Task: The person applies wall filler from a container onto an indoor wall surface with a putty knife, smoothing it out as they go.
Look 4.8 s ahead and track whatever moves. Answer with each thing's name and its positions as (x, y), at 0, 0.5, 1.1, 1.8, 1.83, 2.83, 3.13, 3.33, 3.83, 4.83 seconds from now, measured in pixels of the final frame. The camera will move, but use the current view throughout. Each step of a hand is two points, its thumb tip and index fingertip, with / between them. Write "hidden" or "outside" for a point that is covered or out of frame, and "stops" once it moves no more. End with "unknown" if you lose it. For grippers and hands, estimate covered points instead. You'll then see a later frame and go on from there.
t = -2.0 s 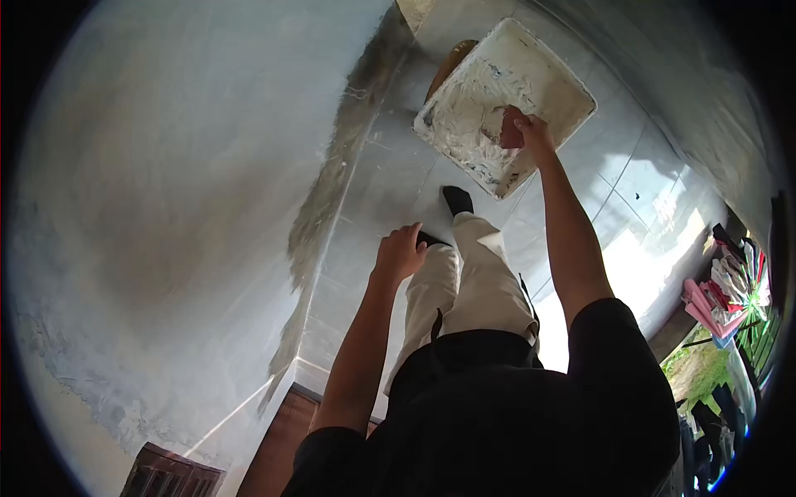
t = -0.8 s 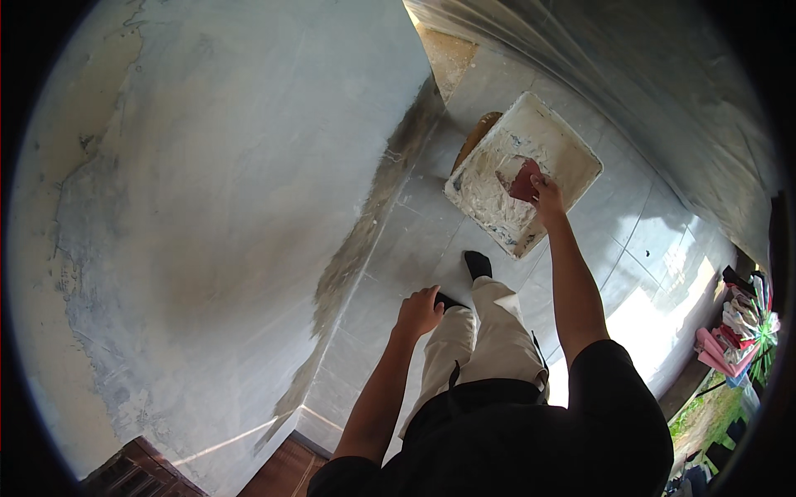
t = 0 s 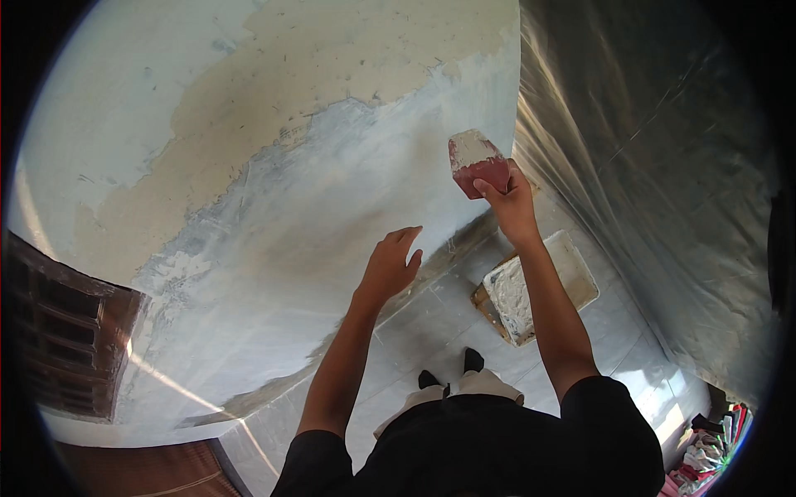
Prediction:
red plastic putty scraper: (478, 164) (393, 121) (397, 124) (407, 118) (405, 117) (393, 80) (385, 63) (390, 79) (386, 68) (384, 43)
left hand: (418, 254)/(419, 229) (328, 225)/(333, 185) (330, 231)/(331, 182) (334, 231)/(334, 181) (334, 230)/(334, 181) (335, 223)/(336, 178) (335, 222)/(335, 178) unknown
right hand: (477, 181)/(483, 169) (393, 150)/(398, 138) (390, 151)/(391, 145) (414, 133)/(423, 130) (414, 128)/(423, 124) (403, 70)/(393, 67) (395, 58)/(386, 54) (396, 70)/(388, 68) (394, 57)/(383, 55) (395, 40)/(384, 34)

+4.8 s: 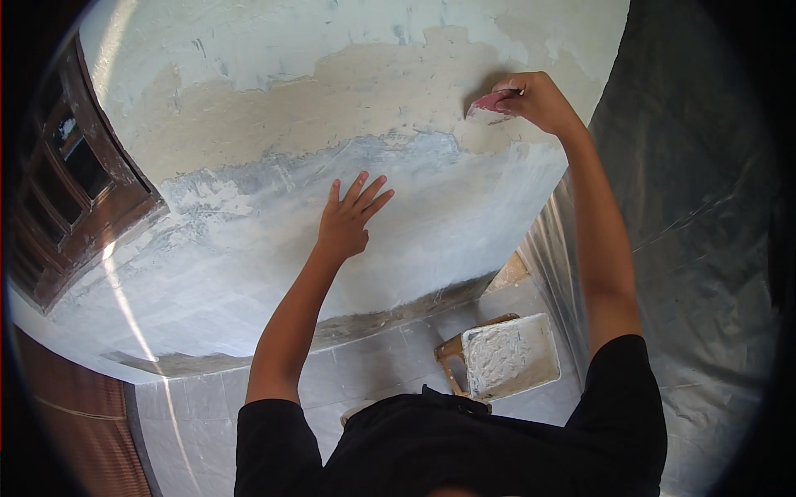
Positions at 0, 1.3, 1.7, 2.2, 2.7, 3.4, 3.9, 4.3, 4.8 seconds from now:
red plastic putty scraper: (493, 104) (500, 124) (477, 164) (458, 168) (461, 164) (499, 160) (437, 146) (441, 142) (456, 141)
right hand: (502, 107)/(496, 98) (507, 131)/(507, 124) (464, 182)/(469, 182) (442, 186)/(446, 188) (443, 183)/(445, 185) (485, 167)/(490, 173) (415, 161)/(422, 163) (416, 157)/(423, 157) (429, 153)/(435, 152)

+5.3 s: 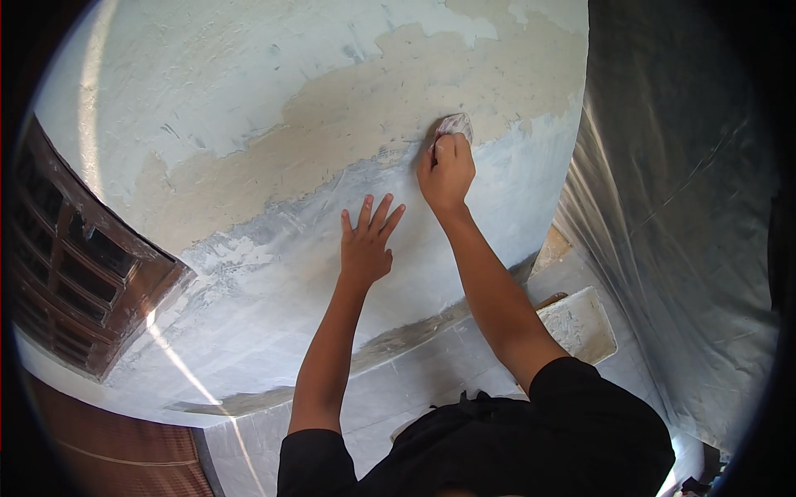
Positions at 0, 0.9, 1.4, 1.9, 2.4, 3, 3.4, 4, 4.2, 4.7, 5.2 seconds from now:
red plastic putty scraper: (453, 130) (519, 127) (491, 110) (497, 90) (484, 102) (501, 73) (509, 79) (519, 90) (506, 89) (516, 77) (540, 75)
right hand: (429, 152)/(435, 149) (526, 123)/(523, 112) (505, 107)/(491, 95) (508, 83)/(495, 73) (499, 91)/(485, 83) (514, 70)/(503, 61) (522, 76)/(512, 67) (529, 79)/(519, 70) (520, 84)/(510, 76) (529, 75)/(519, 65) (555, 77)/(550, 65)

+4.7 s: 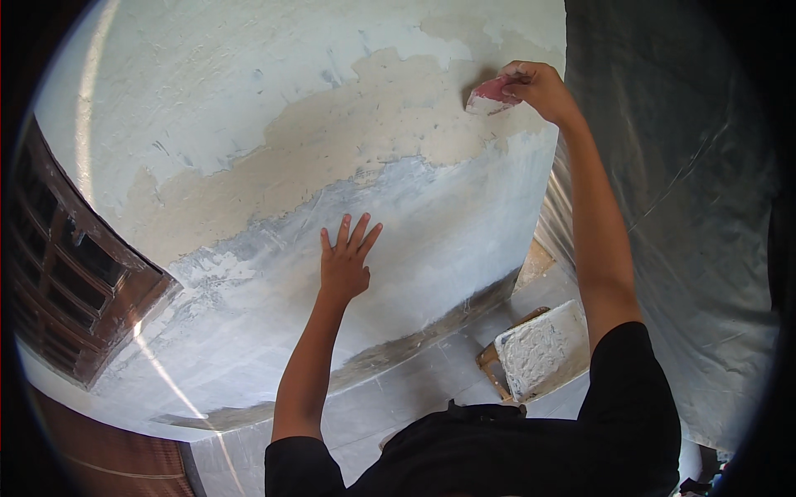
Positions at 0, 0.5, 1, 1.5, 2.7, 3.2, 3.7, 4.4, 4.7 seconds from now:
red plastic putty scraper: (493, 96) (517, 93) (522, 140) (484, 82) (485, 87) (498, 109) (492, 96) (474, 109) (451, 112)
right hand: (505, 94)/(496, 84) (531, 95)/(527, 83) (535, 140)/(537, 132) (497, 78)/(488, 69) (497, 79)/(489, 70) (508, 96)/(501, 84) (502, 89)/(494, 81) (489, 98)/(480, 88) (462, 101)/(448, 92)

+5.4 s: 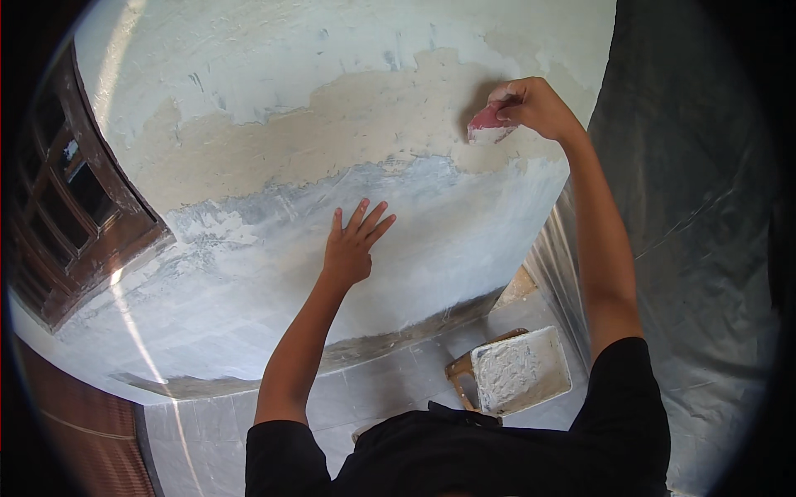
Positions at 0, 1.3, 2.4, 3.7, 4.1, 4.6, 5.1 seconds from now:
red plastic putty scraper: (491, 122) (491, 106) (538, 181) (506, 400) (510, 381) (502, 373) (501, 370)
left hand: (362, 251)/(392, 216) (363, 249)/(393, 215) (365, 252)/(393, 217) (422, 414)/(430, 400) (444, 414)/(449, 402) (432, 411)/(433, 401) (434, 420)/(434, 409)
right hand: (503, 113)/(491, 103) (505, 104)/(493, 95) (555, 178)/(557, 167) (510, 404)/(514, 402) (513, 383)/(514, 383) (505, 375)/(507, 378) (504, 372)/(506, 377)

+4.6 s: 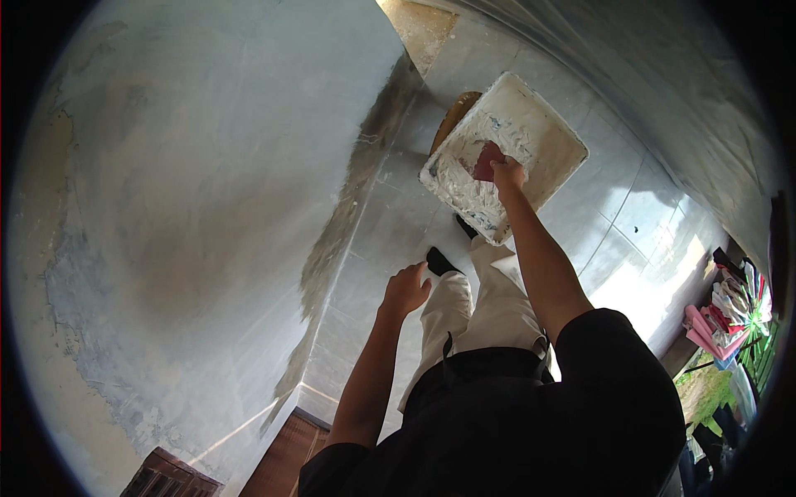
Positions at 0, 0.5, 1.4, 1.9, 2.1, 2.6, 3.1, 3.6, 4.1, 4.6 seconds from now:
red plastic putty scraper: (484, 160) (481, 156) (473, 160) (380, 192) (274, 218) (105, 312) (85, 305) (106, 285) (115, 288) (92, 265)
left hand: (429, 281)/(424, 264) (439, 287)/(433, 269) (439, 277)/(431, 259) (389, 268)/(377, 245) (337, 281)/(322, 258) (205, 331)/(187, 318) (165, 328)/(153, 317) (168, 318)/(165, 303) (168, 315)/(168, 304) (166, 307)/(169, 296)
right hand: (489, 162)/(496, 162) (486, 158)/(493, 159) (490, 163)/(488, 154) (397, 192)/(381, 167) (296, 227)/(278, 197) (133, 311)/(127, 327) (122, 306)/(120, 326) (136, 294)/(138, 308) (149, 296)/(149, 313) (103, 279)/(91, 246)

